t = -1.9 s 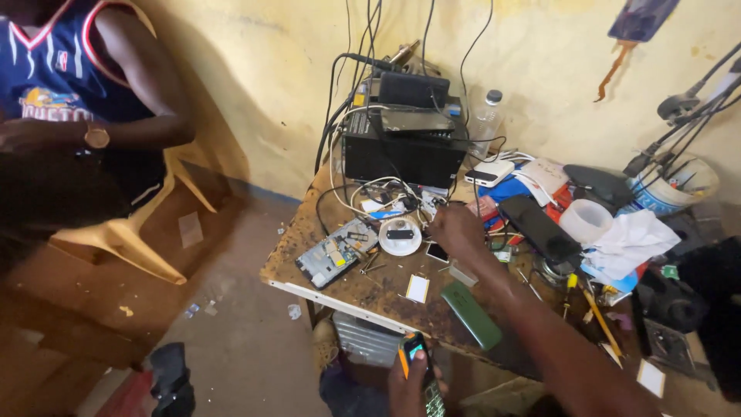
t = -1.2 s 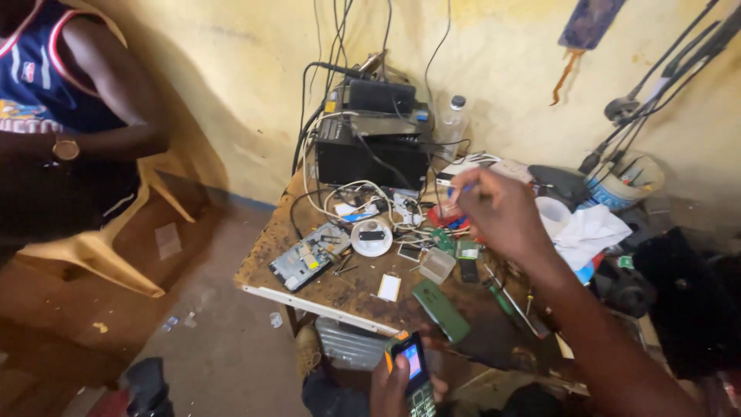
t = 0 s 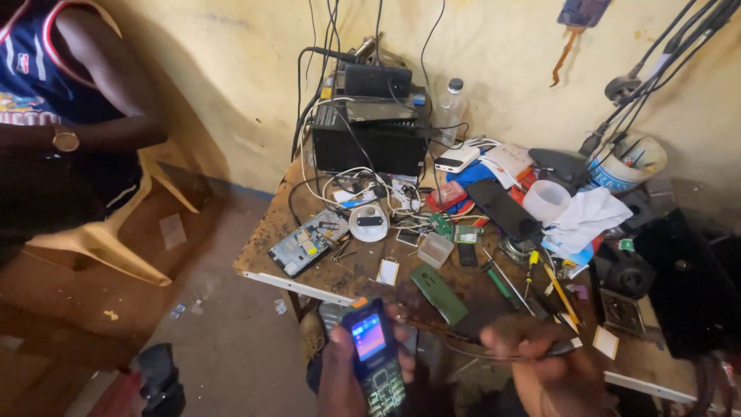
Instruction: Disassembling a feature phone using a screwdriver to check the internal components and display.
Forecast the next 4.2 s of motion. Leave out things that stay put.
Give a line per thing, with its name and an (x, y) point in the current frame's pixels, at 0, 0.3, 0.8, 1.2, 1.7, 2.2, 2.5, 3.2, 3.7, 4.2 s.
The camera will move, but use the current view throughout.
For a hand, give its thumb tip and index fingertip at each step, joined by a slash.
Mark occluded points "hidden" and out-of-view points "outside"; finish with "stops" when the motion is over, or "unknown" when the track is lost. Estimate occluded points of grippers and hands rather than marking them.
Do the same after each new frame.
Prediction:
green and orange feature phone: (375, 357) (330, 355) (338, 359) (328, 358) (306, 365) (305, 371) (309, 365) (356, 362) (363, 304) (349, 299)
black charging cable: (415, 246) (431, 246) (397, 253) (408, 252) (410, 251) (404, 251) (404, 251) (398, 252) (403, 240) (388, 243)
left hand: (337, 333)/(395, 314) (268, 339)/(336, 306) (283, 337)/(343, 311) (267, 343)/(327, 313) (236, 378)/(305, 316) (237, 392)/(304, 321) (244, 378)/(309, 316) (302, 349)/(371, 310) (336, 328)/(366, 308) (336, 311)/(351, 292)
right hand: (548, 369)/(525, 351) (400, 408)/(419, 405) (369, 403)/outside (381, 402)/(382, 401) (383, 399)/(385, 397) (378, 399)/(384, 403) (377, 398)/(382, 399) (378, 370)/(356, 352) (378, 314)/(364, 297) (362, 310)/(353, 291)

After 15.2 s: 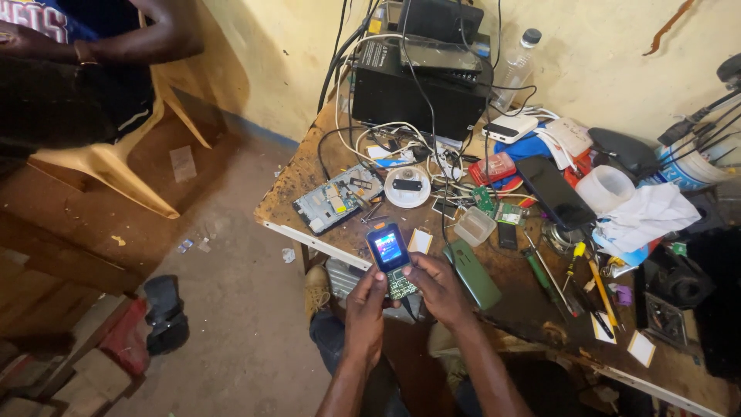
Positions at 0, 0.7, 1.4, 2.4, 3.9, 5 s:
left hand: (382, 274)/(387, 255) (381, 274)/(387, 256) (381, 274)/(386, 255) (383, 274)/(390, 255) (390, 274)/(401, 261) (399, 276)/(381, 296)
right hand: (404, 266)/(392, 271) (404, 266)/(395, 272) (405, 266)/(394, 273) (405, 266)/(391, 270) (405, 275)/(392, 276) (418, 310)/(423, 305)

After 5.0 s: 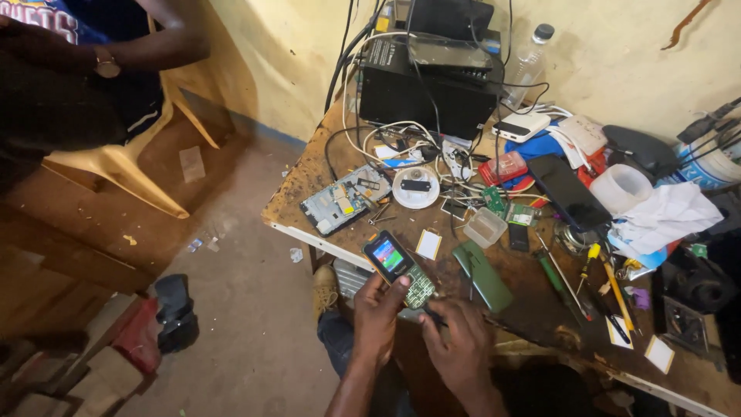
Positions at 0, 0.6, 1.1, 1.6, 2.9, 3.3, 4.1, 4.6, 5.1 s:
left hand: (405, 278)/(387, 298) (410, 282)/(410, 267) (411, 282)/(412, 269) (410, 282)/(413, 268) (415, 288)/(401, 267) (407, 289)/(395, 265) (408, 289)/(396, 267) stops
right hand: (425, 313)/(430, 307) (427, 309)/(432, 308) (429, 312)/(433, 311) (433, 313)/(436, 314) (433, 290)/(440, 284) stops

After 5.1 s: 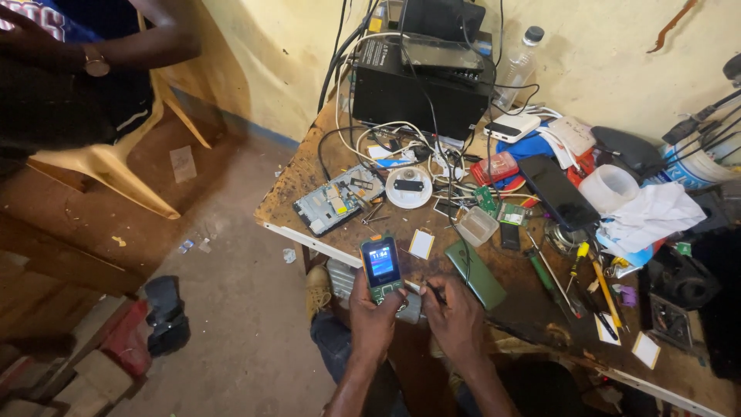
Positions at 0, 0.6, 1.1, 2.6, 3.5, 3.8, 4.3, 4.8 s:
green and orange feature phone: (383, 273) (388, 274) (404, 281) (400, 305) (407, 310) stops
black charging cable: (449, 212) (443, 215) (453, 227) stops
dark-handled screwdriver with silver shaft: (560, 285) (560, 285) (560, 285) (560, 285) (568, 284) (571, 283) (571, 296) (584, 315)
left hand: (401, 290)/(391, 271) (403, 291)/(397, 272) (409, 299)/(410, 277) (376, 279)/(419, 291) (396, 288)/(420, 288) (402, 289)/(421, 289) (401, 287)/(419, 284) (388, 283)/(423, 294)
right hand: (425, 290)/(431, 288) (456, 285)/(459, 275) (418, 310)/(415, 290) (526, 287)/(528, 276) (563, 290)/(565, 279) (556, 279)/(557, 273) (563, 301)/(563, 279) (556, 329)/(574, 331)

